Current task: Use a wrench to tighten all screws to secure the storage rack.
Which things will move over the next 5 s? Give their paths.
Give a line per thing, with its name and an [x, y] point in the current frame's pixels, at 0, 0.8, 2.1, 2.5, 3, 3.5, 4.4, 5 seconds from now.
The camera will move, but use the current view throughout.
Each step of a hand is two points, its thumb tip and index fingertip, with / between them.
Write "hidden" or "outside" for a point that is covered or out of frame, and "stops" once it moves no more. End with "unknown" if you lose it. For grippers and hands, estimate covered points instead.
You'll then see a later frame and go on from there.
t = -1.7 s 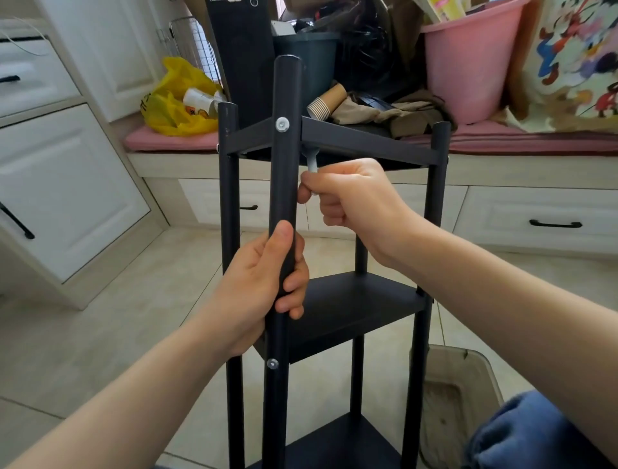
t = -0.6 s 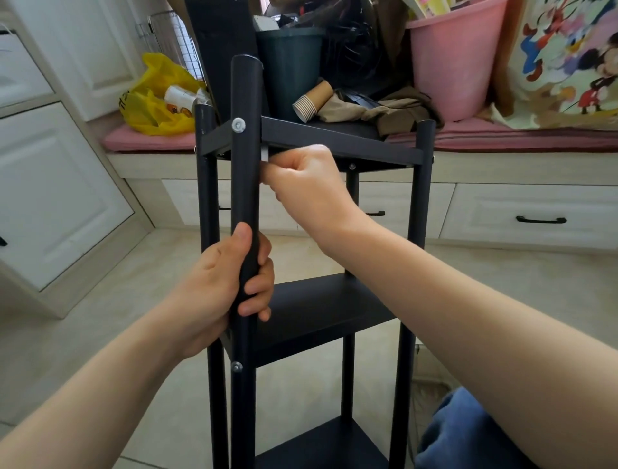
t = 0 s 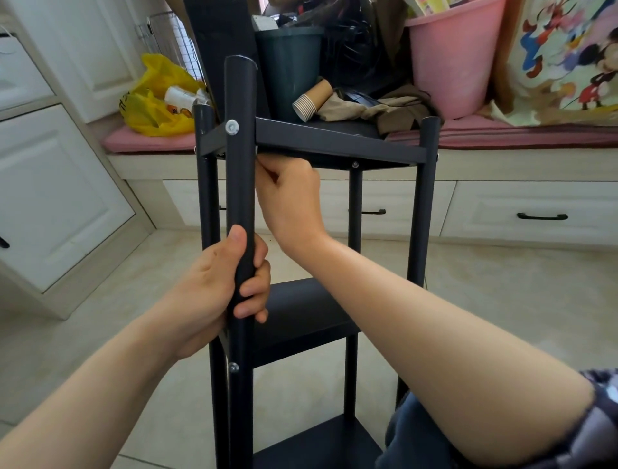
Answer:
black three-tier storage rack: [304, 314] [306, 317] [287, 323] [290, 322] [296, 321] [294, 324] [303, 325] [311, 317]
small silver wrench: [264, 159] [261, 164] [230, 165] [235, 178] [231, 165] [229, 160] [295, 210] [428, 200]
left hand: [245, 219]/[261, 267] [232, 224]/[248, 270] [217, 236]/[235, 278] [210, 233]/[231, 277] [213, 237]/[232, 280] [216, 238]/[235, 280] [249, 249]/[235, 283] [264, 250]/[236, 273]
right hand: [251, 161]/[250, 181] [258, 177]/[260, 206] [227, 171]/[233, 206] [233, 189]/[248, 223] [227, 172]/[230, 207] [227, 170]/[234, 192] [291, 221]/[286, 238] [427, 210]/[412, 226]

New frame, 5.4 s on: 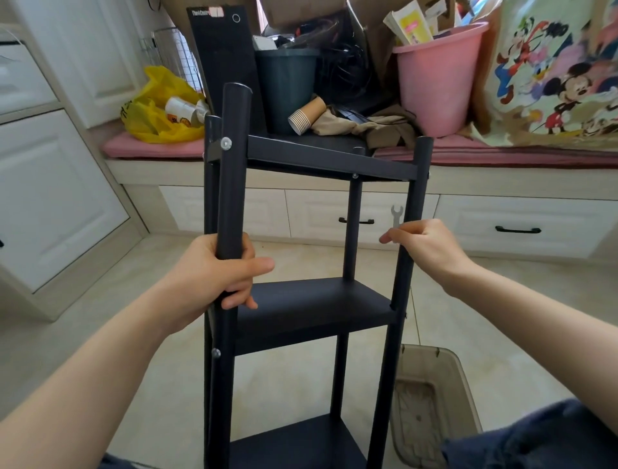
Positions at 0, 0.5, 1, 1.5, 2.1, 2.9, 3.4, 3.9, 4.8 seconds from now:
black three-tier storage rack: [307, 309] [300, 297] [296, 284] [298, 290] [293, 290] [304, 299] [316, 311] [319, 311] [321, 324]
small silver wrench: [396, 219] [392, 201] [365, 184] [361, 179] [318, 173] [280, 168] [284, 163] [296, 187] [285, 168]
left hand: [275, 263]/[239, 273] [233, 225]/[223, 242] [207, 216]/[206, 234] [208, 218]/[207, 224] [303, 296]/[290, 249] [315, 242]/[305, 257] [310, 248]/[303, 261] [295, 239]/[288, 263] [295, 246]/[276, 279]
right hand: [389, 230]/[377, 241] [385, 210]/[370, 226] [354, 200]/[344, 213] [350, 198]/[338, 211] [311, 190]/[294, 206] [275, 191]/[262, 210] [280, 183]/[269, 210] [294, 202]/[291, 231] [288, 176]/[288, 207]

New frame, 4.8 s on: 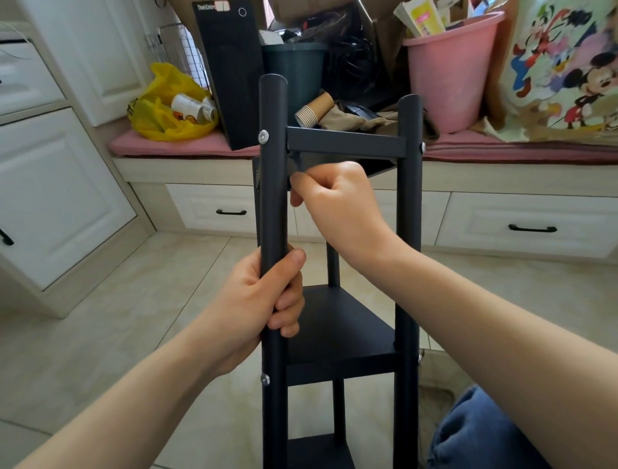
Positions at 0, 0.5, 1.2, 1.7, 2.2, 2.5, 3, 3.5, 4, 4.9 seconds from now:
black three-tier storage rack: [333, 331] [335, 331] [324, 330] [332, 326] [332, 316] [328, 320] [325, 321] [326, 319] [329, 319] [316, 323]
small silver wrench: [295, 166] hidden hidden [292, 165] [290, 163] [286, 163] [281, 158] [291, 164] [287, 161] [297, 173]
left hand: [306, 248]/[285, 283] [307, 254]/[282, 287] [284, 254]/[268, 285] [297, 249]/[275, 294] [300, 257]/[284, 286] [296, 261]/[281, 288] [295, 258]/[275, 292] [294, 256]/[279, 288] [297, 257]/[283, 289] [289, 260]/[271, 290]
right hand: [298, 174]/[298, 207] [286, 177]/[297, 209] [264, 176]/[271, 205] [290, 174]/[288, 201] [285, 173]/[295, 206] [281, 170]/[281, 197] [277, 163]/[279, 180] [288, 172]/[296, 207] [283, 169]/[279, 199] [265, 166]/[272, 183]

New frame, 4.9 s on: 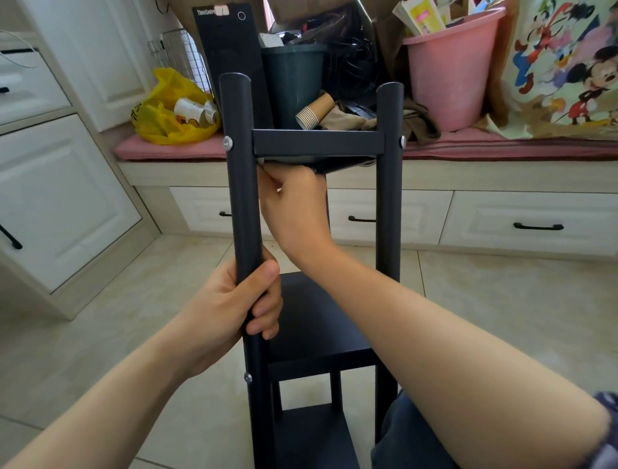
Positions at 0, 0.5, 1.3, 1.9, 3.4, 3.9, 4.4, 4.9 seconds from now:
black three-tier storage rack: [309, 324] [323, 319] [330, 317] [324, 310] [314, 278] [320, 279] [315, 277] [316, 275]
small silver wrench: [291, 174] [296, 180] [295, 174] [301, 169] [352, 299] [322, 308] [305, 297] [297, 293]
left hand: [282, 261]/[265, 292] [297, 252]/[283, 281] [320, 271]/[310, 264] [329, 398]/[303, 362] [287, 296]/[299, 306] [291, 297]/[297, 304] [285, 300]/[293, 303] [281, 298]/[287, 295]
right hand: [259, 168]/[265, 185] [290, 195]/[282, 221] [285, 192]/[263, 207] [288, 188]/[268, 199] [353, 307]/[339, 327] [323, 317]/[312, 335] [306, 306]/[297, 329] [299, 298]/[291, 319]

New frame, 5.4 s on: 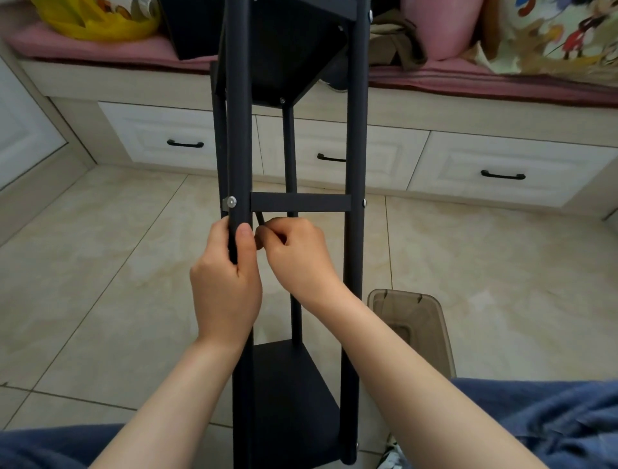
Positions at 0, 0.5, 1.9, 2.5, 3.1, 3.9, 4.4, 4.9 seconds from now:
black three-tier storage rack: [288, 203] [294, 201] [293, 201] [295, 199] [292, 199] [300, 202] [302, 203] [290, 207]
small silver wrench: [261, 220] [263, 218] [264, 217] [258, 213] [259, 213] [264, 218] [261, 214] [288, 208]
right hand: [265, 227]/[254, 249] [264, 227]/[257, 253] [264, 224]/[256, 246] [255, 218]/[247, 233] [257, 222]/[248, 240] [263, 224]/[253, 243] [257, 220]/[252, 241] [245, 222]/[238, 230]

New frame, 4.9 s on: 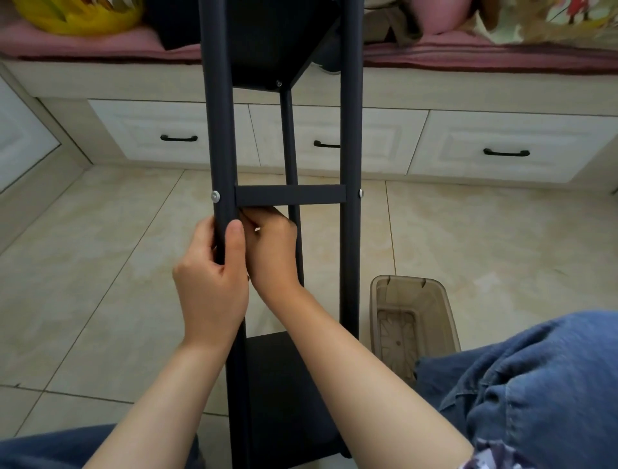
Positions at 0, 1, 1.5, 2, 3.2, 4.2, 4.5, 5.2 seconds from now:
black three-tier storage rack: [282, 195] [269, 204] [277, 207] [244, 218] [230, 239] [238, 219] [234, 216] [241, 214]
small silver wrench: [281, 196] [350, 175] [347, 101] [279, 75] [196, 91] [259, 114] [271, 201] [252, 241]
left hand: [233, 221]/[240, 224] [246, 240]/[231, 239] [241, 243]/[232, 248] [194, 239]/[193, 267] [248, 268]/[250, 269] [249, 254]/[247, 263] [242, 246]/[246, 258] [229, 242]/[242, 245]
right hand: [237, 213]/[231, 222] [352, 191]/[348, 214] [337, 119]/[329, 135] [277, 108]/[278, 130] [205, 118]/[195, 153] [259, 134]/[245, 167] [272, 213]/[263, 233] [254, 252]/[239, 277]

